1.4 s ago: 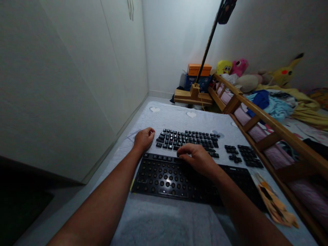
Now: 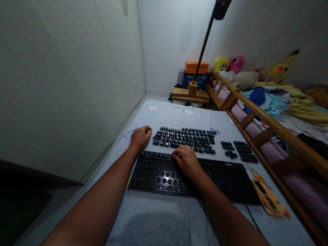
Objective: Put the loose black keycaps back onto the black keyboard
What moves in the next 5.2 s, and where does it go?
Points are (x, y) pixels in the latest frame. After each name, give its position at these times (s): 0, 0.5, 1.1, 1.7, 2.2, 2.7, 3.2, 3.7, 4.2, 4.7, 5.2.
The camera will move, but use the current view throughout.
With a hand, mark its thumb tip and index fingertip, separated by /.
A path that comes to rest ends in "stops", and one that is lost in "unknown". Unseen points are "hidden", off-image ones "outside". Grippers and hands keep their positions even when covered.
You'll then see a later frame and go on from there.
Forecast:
black keycap: (183, 129) (183, 129) (183, 129) (183, 129) (183, 129) (183, 129) (183, 129) (183, 129) (184, 125) (180, 156) (178, 157)
right hand: (174, 155)/(171, 158) (175, 155)/(173, 158) (174, 155)/(173, 159) (174, 156)/(173, 159) (176, 154)/(174, 157) (184, 136)/(182, 136) (185, 128)/(184, 127) (185, 130)/(183, 130) (186, 127)/(184, 127) (181, 158)/(179, 157) (179, 156)/(177, 158)

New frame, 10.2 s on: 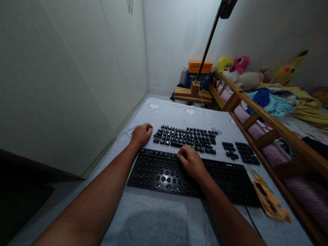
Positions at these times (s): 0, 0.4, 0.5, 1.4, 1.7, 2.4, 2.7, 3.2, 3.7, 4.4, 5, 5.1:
black keycap: (188, 128) (188, 128) (188, 128) (188, 128) (188, 128) (188, 128) (188, 128) (188, 128) (188, 128) (188, 124) (184, 156) (183, 156)
right hand: (179, 155)/(179, 157) (179, 154)/(178, 157) (179, 155)/(178, 157) (178, 153)/(178, 157) (178, 153)/(178, 156) (178, 153)/(178, 155) (178, 154)/(177, 156) (189, 145)/(187, 145) (192, 127)/(190, 127) (189, 125)/(186, 125) (185, 157)/(182, 156) (184, 157)/(181, 156)

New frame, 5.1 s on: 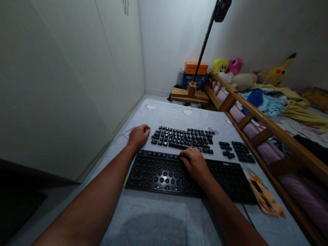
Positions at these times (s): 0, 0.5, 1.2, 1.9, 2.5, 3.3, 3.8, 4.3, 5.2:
black keycap: (189, 130) (189, 130) (189, 130) (189, 130) (189, 130) (189, 131) (190, 133) (185, 158) (185, 158)
right hand: (182, 158)/(179, 157) (182, 158)/(179, 158) (181, 156)/(179, 158) (182, 156)/(180, 159) (195, 135)/(192, 136) (191, 131)/(189, 130) (190, 135)/(190, 133) (186, 159)/(185, 160) (187, 159)/(184, 162)

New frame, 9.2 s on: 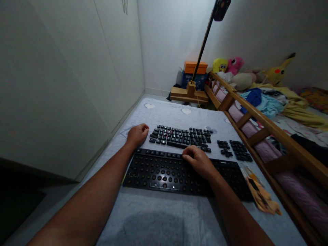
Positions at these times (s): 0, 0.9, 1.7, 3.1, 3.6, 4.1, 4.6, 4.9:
right hand: (184, 156)/(184, 157) (185, 158)/(184, 157) (186, 158)/(183, 157) (185, 154)/(185, 155) (195, 142)/(193, 141) (192, 128)/(190, 127) stops

